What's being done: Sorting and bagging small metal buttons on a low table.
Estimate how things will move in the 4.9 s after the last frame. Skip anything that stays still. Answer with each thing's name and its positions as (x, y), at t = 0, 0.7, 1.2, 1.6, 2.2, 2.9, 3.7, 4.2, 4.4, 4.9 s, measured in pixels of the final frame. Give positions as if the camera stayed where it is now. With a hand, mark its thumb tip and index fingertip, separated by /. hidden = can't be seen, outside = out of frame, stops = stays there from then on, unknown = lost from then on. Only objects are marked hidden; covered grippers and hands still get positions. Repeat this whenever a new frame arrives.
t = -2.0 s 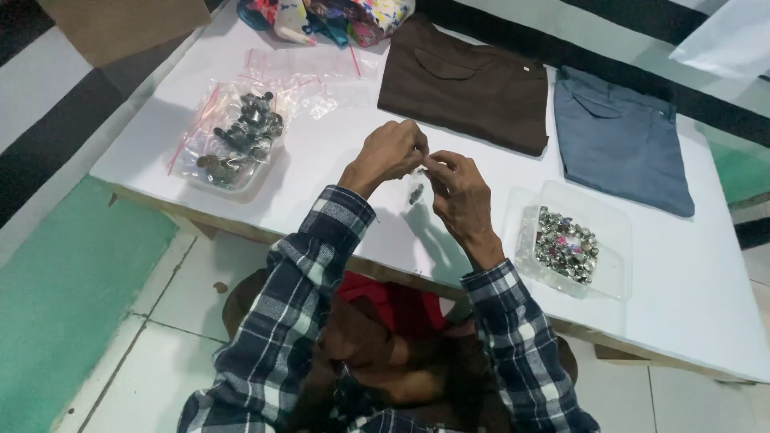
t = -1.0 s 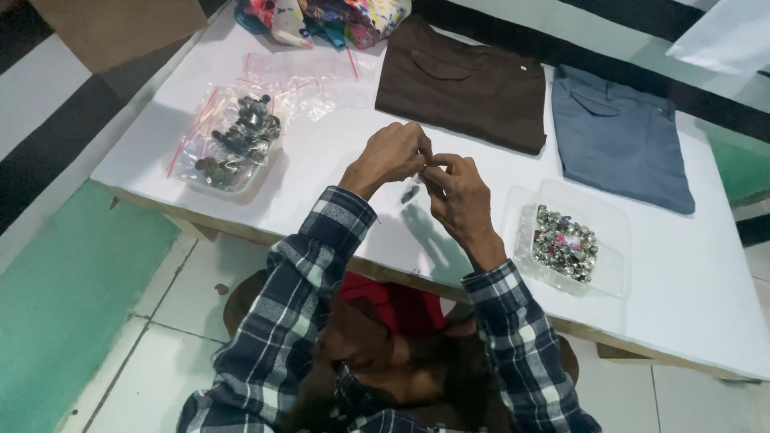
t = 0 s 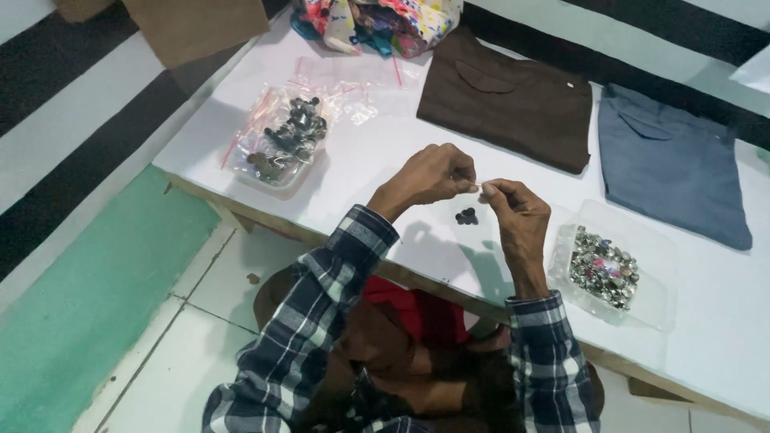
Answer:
small zip bag of dark buttons: (467, 206) (400, 154) (284, 137) (281, 144) (280, 143) (272, 142) stops
left hand: (469, 187)/(473, 188) (390, 131)/(389, 121) (250, 128)/(248, 125) (250, 124)/(243, 111) (255, 126)/(240, 112) (364, 142)/(363, 130) (599, 237)/(596, 243) (578, 250)/(582, 252) (579, 242)/(586, 244) (574, 252)/(586, 243)
right hand: (483, 186)/(484, 183) (418, 165)/(422, 148) (306, 138)/(310, 122) (303, 152)/(296, 137) (306, 151)/(309, 131) (431, 162)/(435, 144) (600, 249)/(594, 241) (591, 270)/(599, 264) (616, 249)/(609, 241) (600, 259)/(590, 247)

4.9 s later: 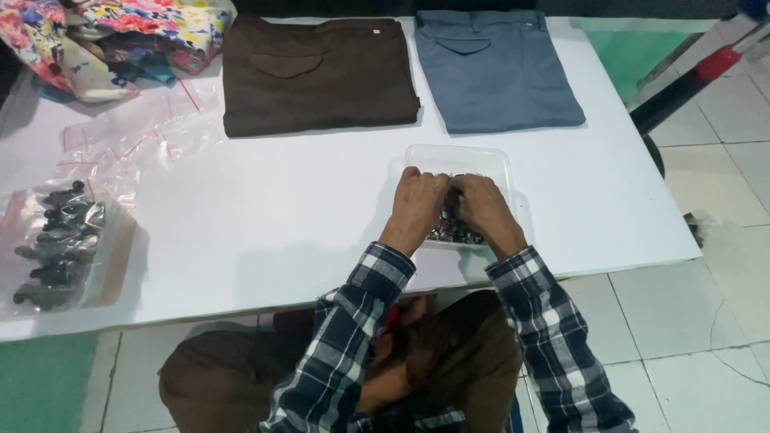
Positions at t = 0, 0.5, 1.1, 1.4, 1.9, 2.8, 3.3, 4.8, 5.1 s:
bunch of small silver buttons: hidden hidden (455, 173) (453, 175) (437, 162) (318, 200) (313, 199) (320, 203) (320, 203)
left hand: (434, 203)/(441, 189) (444, 193)/(443, 194) (443, 173)/(453, 170) (442, 171)/(452, 171) (425, 162)/(435, 157) (313, 215)/(307, 191) (309, 211)/(309, 188) (432, 183)/(439, 182) (419, 175)/(423, 180)
right hand: (460, 198)/(449, 188) (448, 201)/(445, 193) (462, 181)/(455, 173) (457, 181)/(457, 171) (437, 175)/(433, 162) (322, 208)/(323, 184) (328, 207)/(315, 189) (460, 185)/(452, 181) (430, 174)/(428, 176)

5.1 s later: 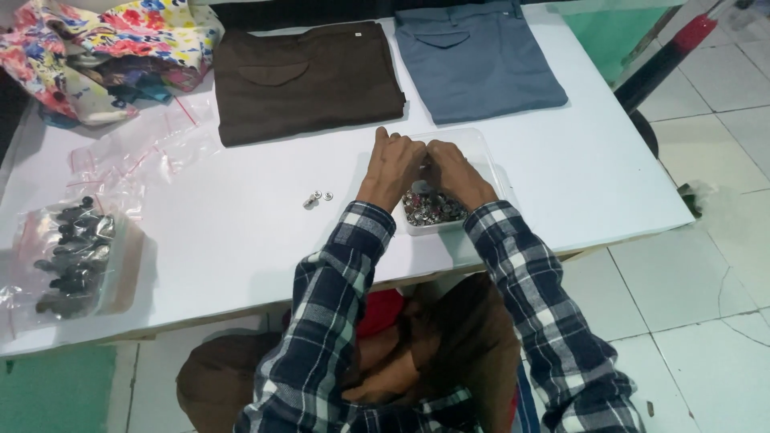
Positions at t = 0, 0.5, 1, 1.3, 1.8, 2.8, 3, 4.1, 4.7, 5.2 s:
left hand: (408, 163)/(412, 167) (403, 157)/(410, 155) (417, 150)/(427, 148) (353, 161)/(358, 149) (305, 209)/(305, 198) (382, 182)/(388, 174) (408, 170)/(420, 173) (416, 148)/(428, 146) (402, 139)/(412, 132) (300, 211)/(298, 199)
right hand: (419, 161)/(418, 163) (423, 162)/(416, 158) (430, 154)/(425, 146) (361, 159)/(352, 149) (317, 208)/(313, 194) (421, 168)/(414, 161) (433, 173)/(428, 169) (432, 171)/(429, 165) (433, 153)/(433, 149) (321, 210)/(320, 205)

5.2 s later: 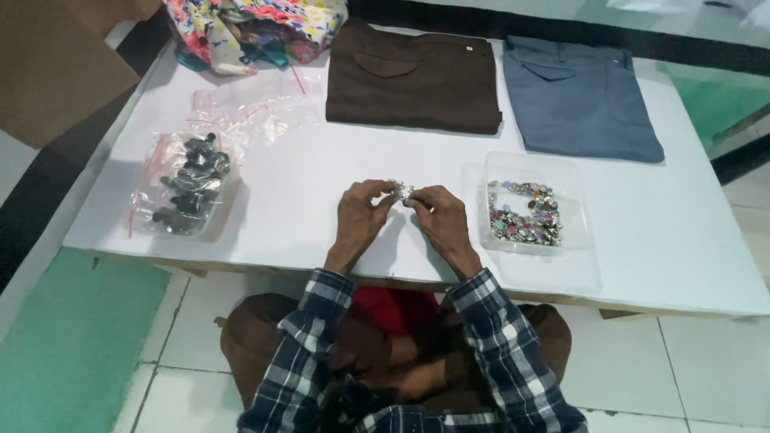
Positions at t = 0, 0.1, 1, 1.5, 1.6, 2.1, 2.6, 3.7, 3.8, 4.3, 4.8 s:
small clear zip bag with red seal: hidden hidden hidden hidden hidden (306, 125) (309, 132) (331, 172) (341, 175) (372, 184) (385, 180)
left hand: (393, 196)/(395, 184) (388, 202)/(392, 191) (395, 207)/(392, 177) (378, 202)/(375, 175) (356, 199)/(357, 175) (308, 182)/(303, 157) (300, 167)/(302, 151) (329, 169)/(316, 140) (338, 169)/(328, 143) (365, 192)/(364, 178) (367, 189)/(360, 167)
right hand: (410, 201)/(410, 195) (402, 202)/(403, 194) (400, 203)/(408, 178) (406, 193)/(412, 179) (396, 193)/(397, 186) (306, 143)/(297, 113) (309, 117)/(311, 124) (339, 173)/(338, 173) (351, 176)/(346, 173) (387, 172)/(382, 169) (405, 182)/(404, 178)

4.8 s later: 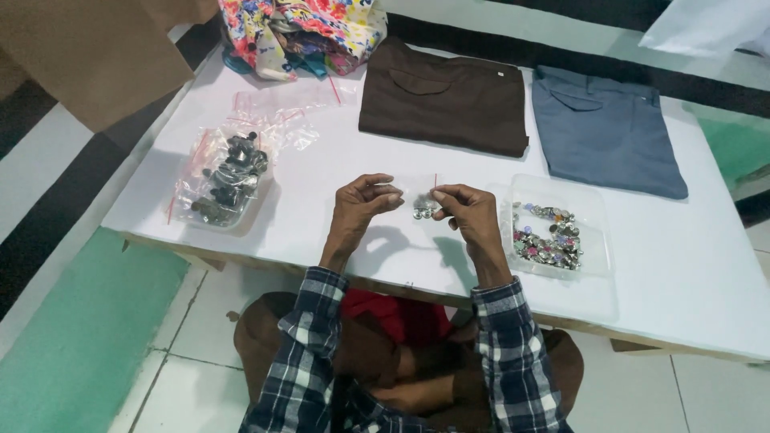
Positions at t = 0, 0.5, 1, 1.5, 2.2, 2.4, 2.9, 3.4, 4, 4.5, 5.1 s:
small clear zip bag with red seal: (416, 191) (414, 195) (420, 189) (416, 189) (422, 197) (417, 200) (396, 202) (395, 207) (399, 210) stops
left hand: (399, 198)/(394, 177) (427, 193)/(417, 190) (415, 193)/(418, 190) (407, 195)/(413, 185) (412, 203)/(426, 194) (407, 202)/(419, 196) (392, 195)/(399, 189) (392, 201)/(397, 196) (404, 195)/(405, 194) (403, 189)/(406, 191) (407, 188)/(408, 192)
right hand: (436, 195)/(435, 191) (419, 197)/(418, 197) (428, 198)/(427, 186) (426, 205)/(415, 195) (433, 204)/(423, 195) (437, 198)/(428, 192) (431, 205)/(427, 183) (437, 210)/(437, 200) (434, 184)/(429, 178) (441, 207)/(440, 202) (424, 189)/(423, 178)

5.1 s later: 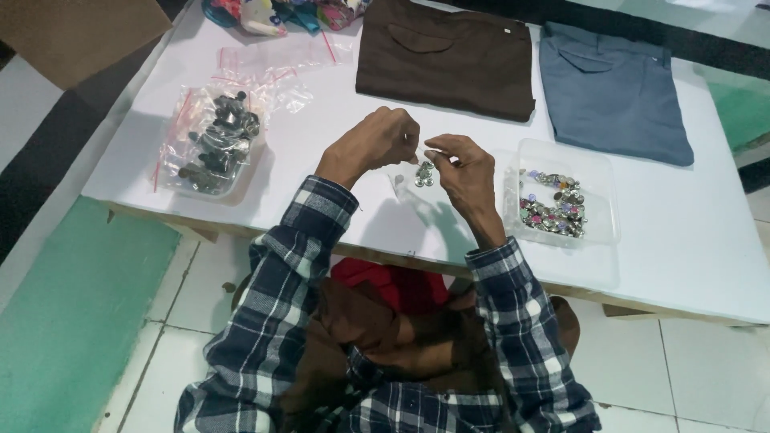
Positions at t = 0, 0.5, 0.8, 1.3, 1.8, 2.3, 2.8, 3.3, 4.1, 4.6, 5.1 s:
small clear zip bag with red seal: (405, 172) (399, 171) (405, 172) (395, 173) (402, 174) (394, 175) (396, 174) (397, 173) (389, 170) stops
bunch of small silver buttons: (425, 173) (425, 173) (425, 173) (425, 173) (425, 173) (422, 170) (413, 173) (413, 173) (384, 177) stops
left hand: (409, 151)/(410, 155) (403, 150)/(405, 151) (408, 154)/(409, 155) (397, 155)/(400, 156) (406, 156)/(409, 154) (397, 153)/(394, 156) (400, 154)/(401, 155) (405, 155)/(406, 157) (393, 153)/(395, 154) (393, 154)/(394, 158) (391, 150)/(389, 155)
right hand: (427, 152)/(426, 140) (430, 172)/(433, 167) (420, 151)/(418, 142) (419, 183)/(418, 176) (421, 156)/(418, 146) (428, 175)/(423, 159) (443, 171)/(442, 160) (420, 152)/(422, 140) (428, 172)/(427, 162) (427, 156)/(426, 141) (410, 171)/(407, 164)

